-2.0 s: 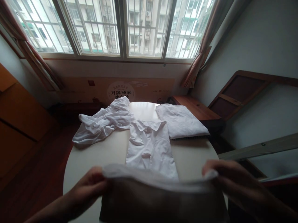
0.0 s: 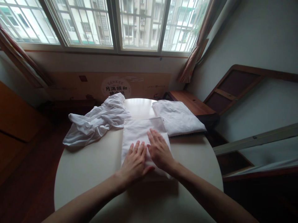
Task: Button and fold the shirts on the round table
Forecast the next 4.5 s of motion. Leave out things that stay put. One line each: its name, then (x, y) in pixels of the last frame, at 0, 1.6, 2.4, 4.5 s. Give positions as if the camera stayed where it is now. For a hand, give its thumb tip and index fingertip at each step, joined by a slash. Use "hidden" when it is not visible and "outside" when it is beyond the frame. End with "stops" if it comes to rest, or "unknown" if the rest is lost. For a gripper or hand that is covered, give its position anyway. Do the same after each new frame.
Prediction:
white collared shirt: (145, 144) (150, 155) (178, 116) (182, 115)
white long-sleeved button shirt: (98, 121) (98, 121) (98, 121) (137, 139)
left hand: (152, 165)/(147, 145) (134, 151)/(134, 148) (168, 130)/(160, 123) (101, 130)/(100, 129)
right hand: (152, 146)/(149, 134) (163, 153)/(160, 148) (188, 118)/(190, 112) (185, 157)/(188, 156)

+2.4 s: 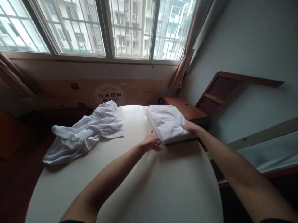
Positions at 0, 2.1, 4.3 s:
white collared shirt: (169, 123) (189, 133) (189, 133)
white long-sleeved button shirt: (86, 133) (129, 149) (136, 135)
left hand: (160, 138)/(152, 130) (87, 142)/(87, 141) (92, 108)/(91, 106)
right hand: (180, 124)/(181, 117) (177, 168)/(180, 167) (173, 91)/(174, 88)

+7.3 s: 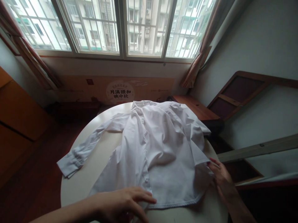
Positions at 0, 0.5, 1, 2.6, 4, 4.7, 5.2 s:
white long-sleeved button shirt: (151, 152) (151, 152) (146, 153) (143, 150) (145, 156) (145, 154) (143, 160)
left hand: (134, 219)/outside (139, 194)/(146, 165) (137, 215)/(145, 181) unknown
right hand: (208, 163)/(210, 159) (199, 143)/(193, 138) (159, 213)/(141, 195) (151, 110)/(156, 103) unknown

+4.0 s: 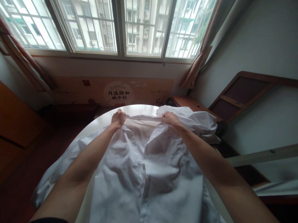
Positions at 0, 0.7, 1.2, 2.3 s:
white long-sleeved button shirt: (145, 168) (145, 167) (143, 175) (143, 171)
left hand: (124, 118)/(125, 117) (132, 133)/(132, 125) (131, 146)/(133, 134) (130, 121)/(130, 121)

